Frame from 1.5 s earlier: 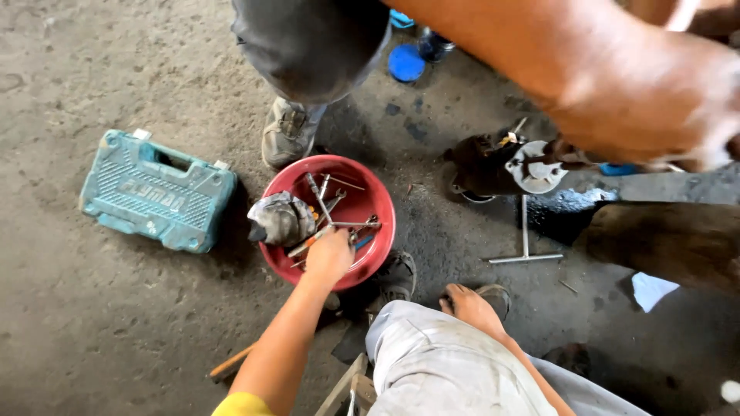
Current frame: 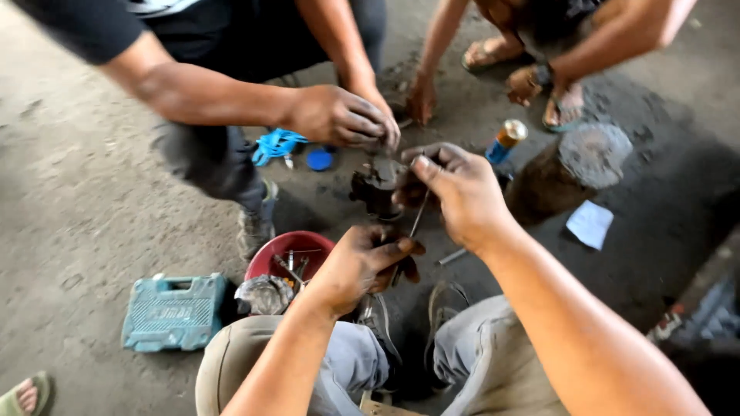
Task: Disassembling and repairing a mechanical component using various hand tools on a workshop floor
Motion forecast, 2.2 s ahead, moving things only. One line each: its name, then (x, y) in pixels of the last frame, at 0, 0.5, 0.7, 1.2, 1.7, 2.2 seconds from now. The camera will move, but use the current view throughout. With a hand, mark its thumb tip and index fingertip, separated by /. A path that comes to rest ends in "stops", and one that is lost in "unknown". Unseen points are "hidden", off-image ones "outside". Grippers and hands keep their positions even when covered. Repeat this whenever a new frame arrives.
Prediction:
long thin metal bolt: (419, 216) (449, 200) (445, 199) (446, 201) (449, 174) (470, 150)
long thin metal bolt: hidden (374, 265) (381, 257) (387, 258) (381, 256) (360, 270)
small brown sandpaper piece: (408, 268) (418, 250) (420, 241) (423, 239) (406, 220) hidden
left hand: (409, 243)/(421, 253) (407, 243)/(421, 242) (404, 232)/(421, 229) (411, 223)/(423, 223) (411, 213)/(412, 225) (400, 258)/(398, 260)
right hand: (425, 161)/(414, 157) (486, 121)/(469, 118) (479, 125)/(462, 123) (485, 127)/(473, 125) (452, 155)/(453, 125) (466, 129)/(469, 117)

